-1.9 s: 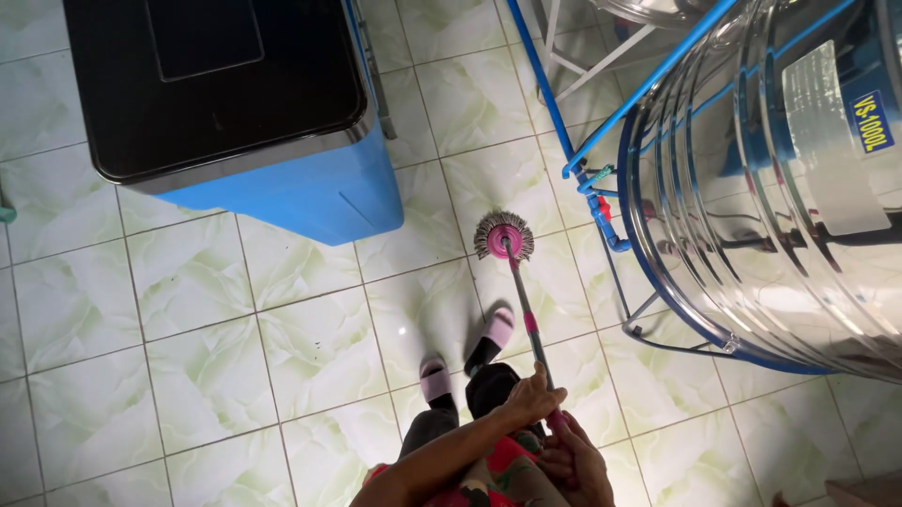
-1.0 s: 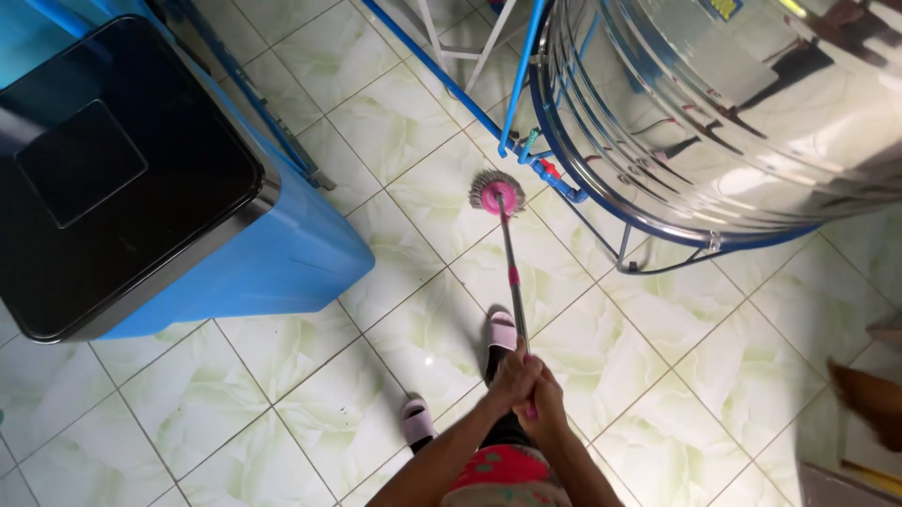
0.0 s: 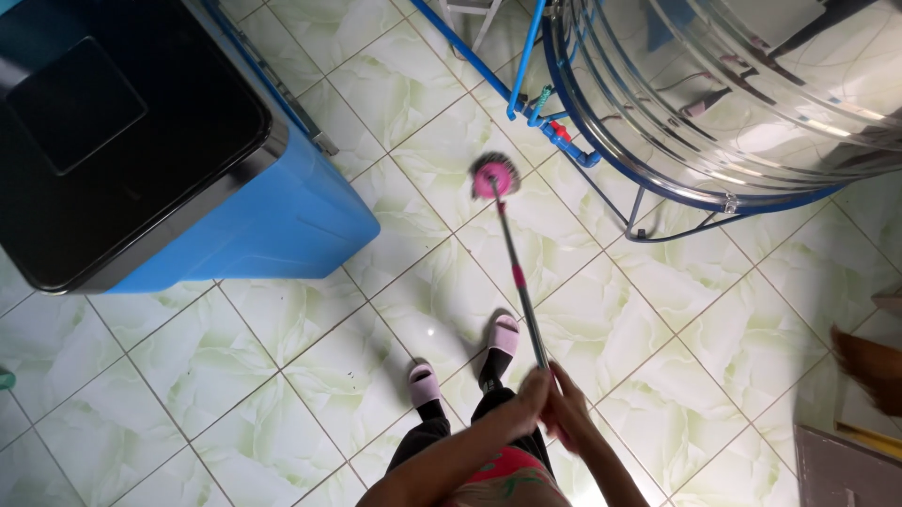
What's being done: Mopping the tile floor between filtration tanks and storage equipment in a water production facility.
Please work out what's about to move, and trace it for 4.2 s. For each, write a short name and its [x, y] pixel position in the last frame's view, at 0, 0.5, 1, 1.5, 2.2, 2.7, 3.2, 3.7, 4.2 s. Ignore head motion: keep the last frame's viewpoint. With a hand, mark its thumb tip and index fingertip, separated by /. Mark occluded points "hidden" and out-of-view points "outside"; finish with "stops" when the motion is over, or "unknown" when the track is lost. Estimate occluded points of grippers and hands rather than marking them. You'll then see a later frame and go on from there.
pink spin mop: [519, 277] [459, 301] [460, 293] [467, 374] [392, 338] [452, 408] [355, 349] [389, 384] [323, 372]
left hand: [548, 369]/[552, 370] [513, 384]/[500, 376] [496, 357]/[485, 348] [532, 420]/[544, 434] [447, 372]/[428, 365] [528, 439]/[498, 431] [421, 356]/[408, 358] [465, 392]/[463, 392] [396, 388]/[401, 392]
right hand: [545, 383]/[549, 362] [509, 400]/[505, 378] [500, 381]/[498, 362] [541, 463]/[536, 440] [453, 392]/[443, 383] [547, 481]/[530, 459] [434, 383]/[420, 368] [480, 421]/[463, 405] [406, 411]/[399, 401]

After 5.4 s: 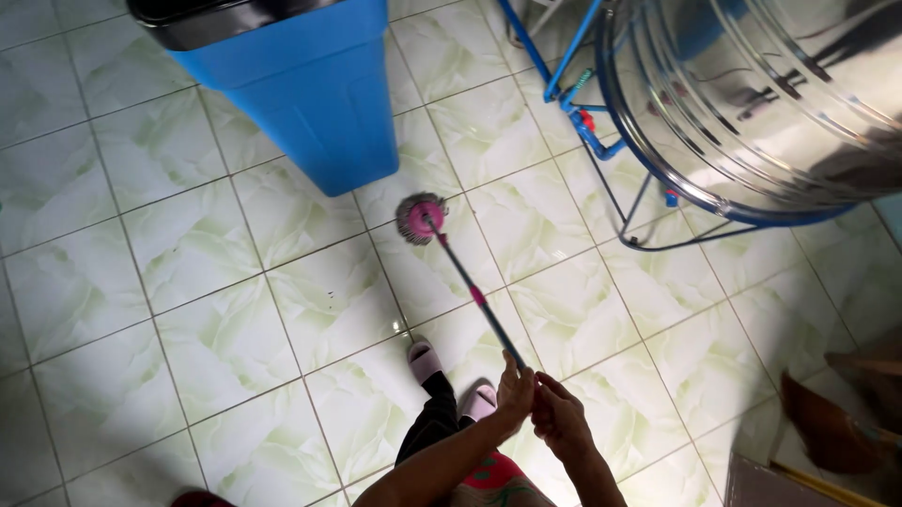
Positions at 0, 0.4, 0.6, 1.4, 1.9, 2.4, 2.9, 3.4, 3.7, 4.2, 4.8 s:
pink spin mop: [478, 296] [587, 309] [608, 347] [727, 293] [715, 290] [688, 332] [769, 317] [858, 322] [901, 320] outside outside
left hand: [530, 366]/[504, 348] [570, 373]/[556, 350] [578, 418]/[570, 393] [675, 332]/[661, 327] [648, 326]/[640, 317] [616, 358]/[611, 353] [701, 347]/[689, 344] [787, 350]/[775, 349] [817, 361]/[807, 356] [877, 350]/[848, 343] outside/[882, 389]
right hand: [539, 383]/[531, 373] [572, 390]/[564, 381] [575, 429]/[565, 427] [674, 331]/[673, 330] [654, 323]/[649, 318] [644, 357]/[643, 353] [723, 352]/[729, 347] [819, 360]/[822, 357] [877, 367]/[879, 363] [898, 355]/[900, 343] outside

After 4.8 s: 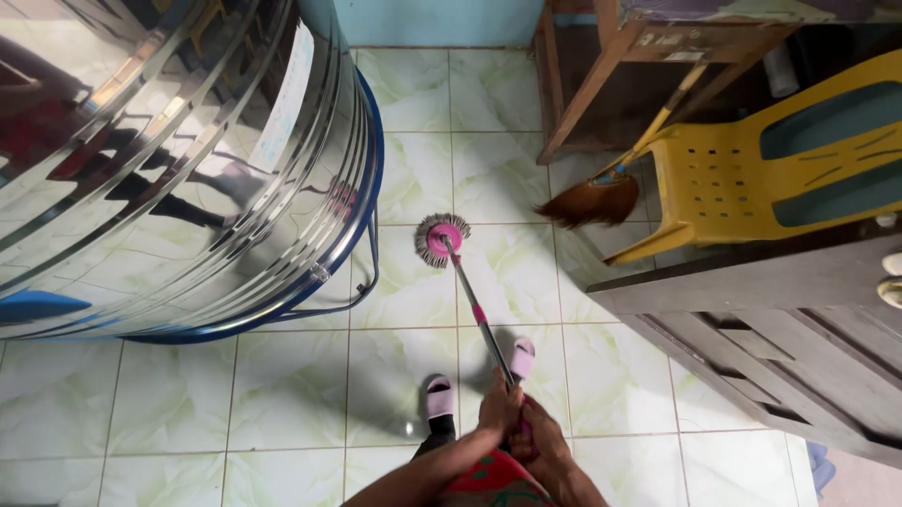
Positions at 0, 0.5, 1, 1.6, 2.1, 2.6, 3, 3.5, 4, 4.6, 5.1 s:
pink spin mop: [479, 314] [503, 241] [527, 282] [484, 235] [575, 250] [617, 244] [651, 231] [630, 196] [673, 280] [601, 286] [581, 221]
left hand: [517, 380]/[494, 364] [537, 302]/[528, 298] [586, 338]/[581, 340] [539, 274]/[511, 274] [623, 308]/[594, 300] [664, 314]/[630, 302] [685, 309]/[658, 294] [660, 260]/[642, 254] [708, 362]/[676, 339] [626, 359]/[621, 360] [595, 291]/[586, 289]
right hand: [526, 403]/[515, 390] [552, 309]/[538, 303] [605, 345]/[592, 338] [560, 277]/[546, 273] [652, 310]/[638, 303] [696, 325]/[681, 316] [708, 322]/[696, 311] [682, 264]/[666, 257] [736, 376]/[717, 362] [643, 364]/[629, 352] [577, 275]/[578, 275]

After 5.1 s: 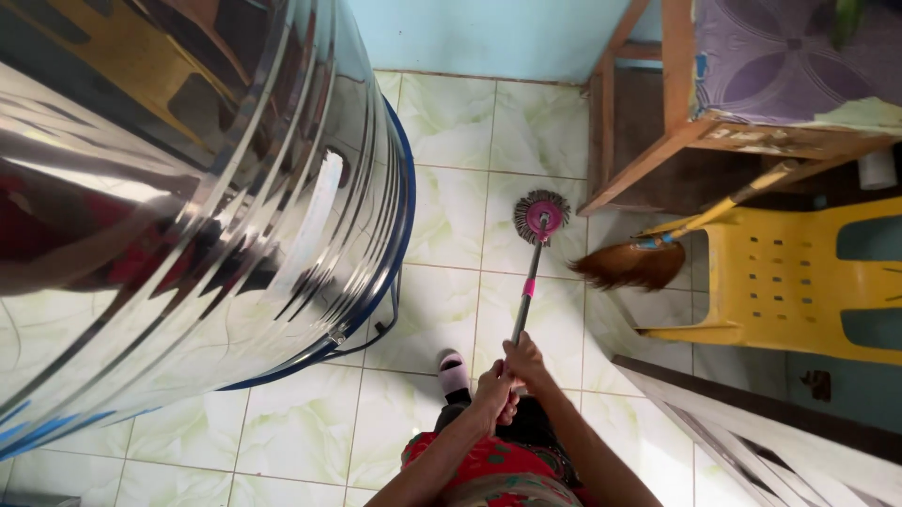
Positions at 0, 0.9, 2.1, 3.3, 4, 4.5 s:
pink spin mop: [528, 287] [540, 203] [483, 279] [385, 300] [387, 290] [438, 259]
left hand: [513, 369]/[509, 361] [495, 269]/[494, 257] [433, 357]/[432, 344] [301, 373]/[310, 362] [298, 362]/[307, 346] [364, 312]/[376, 302]
right hand: [507, 341]/[512, 340] [501, 265]/[521, 253] [441, 348]/[454, 339] [334, 364]/[354, 359] [321, 339]/[327, 348] [383, 301]/[391, 306]

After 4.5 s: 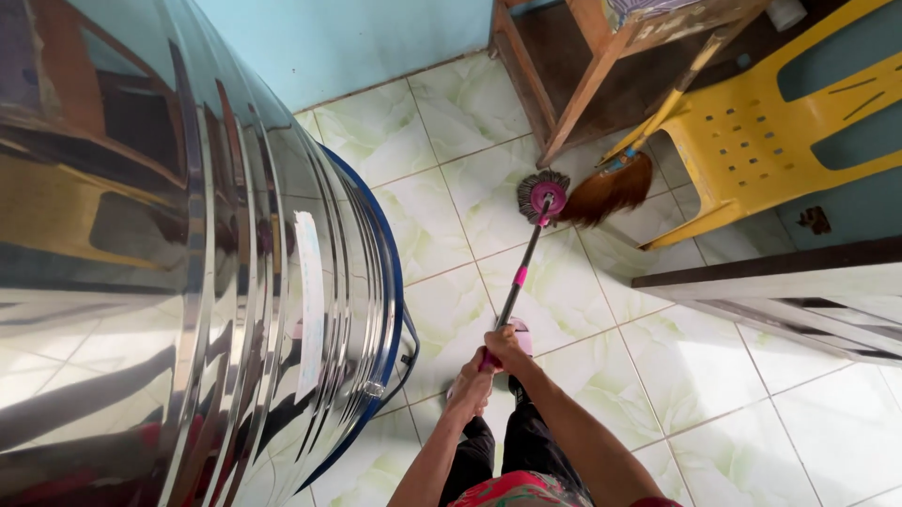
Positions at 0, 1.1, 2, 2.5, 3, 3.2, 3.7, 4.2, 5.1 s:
pink spin mop: [520, 276] [445, 359] [538, 288] [585, 366] [525, 322] [493, 300] [518, 296] [586, 313] [598, 308]
left hand: [489, 370]/[490, 353] [420, 476]/[418, 464] [572, 346]/[542, 333] [650, 417]/[648, 425] [584, 373]/[579, 375] [547, 348]/[539, 349] [576, 359]/[544, 352] [623, 400]/[591, 381] [622, 391]/[599, 375]
right hand: [485, 341]/[494, 341] [435, 462]/[435, 446] [582, 366]/[584, 373] [689, 464]/[666, 450] [602, 395]/[587, 378] [563, 366]/[547, 354] [591, 382]/[578, 362] [630, 423]/[625, 401] [627, 412]/[622, 392]

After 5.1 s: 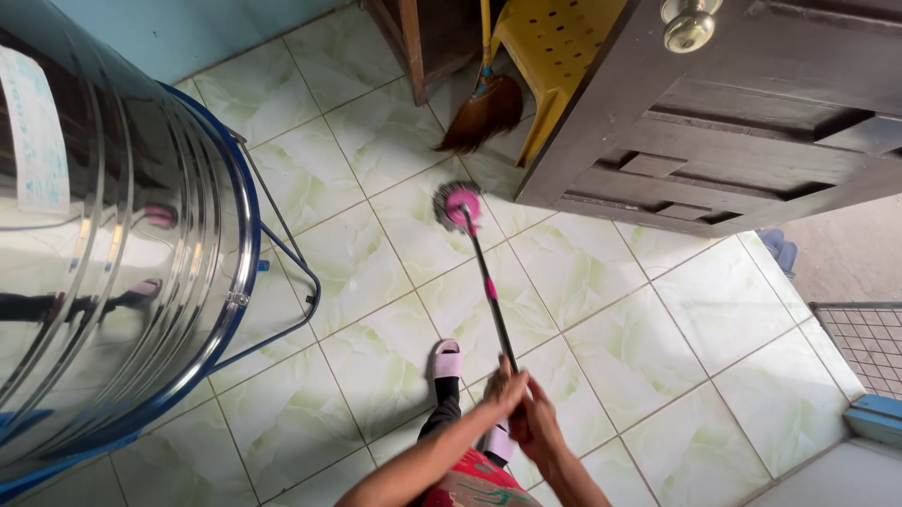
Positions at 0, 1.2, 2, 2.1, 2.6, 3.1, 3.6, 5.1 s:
pink spin mop: [489, 289] [652, 268] [707, 319] [696, 334] [726, 300] [684, 315] [668, 345] [754, 343]
left hand: [525, 368]/[507, 355] [639, 361]/[619, 343] [669, 406]/[648, 380] [660, 422]/[640, 387] [675, 371]/[659, 357] [605, 373]/[608, 370] [577, 380]/[580, 362] [659, 354]/[665, 355]
right hand: [522, 390]/[520, 370] [632, 377]/[642, 356] [669, 417]/[674, 403] [660, 432]/[664, 418] [664, 372]/[672, 365] [616, 376]/[611, 372] [578, 359]/[569, 363] [670, 345]/[685, 346]

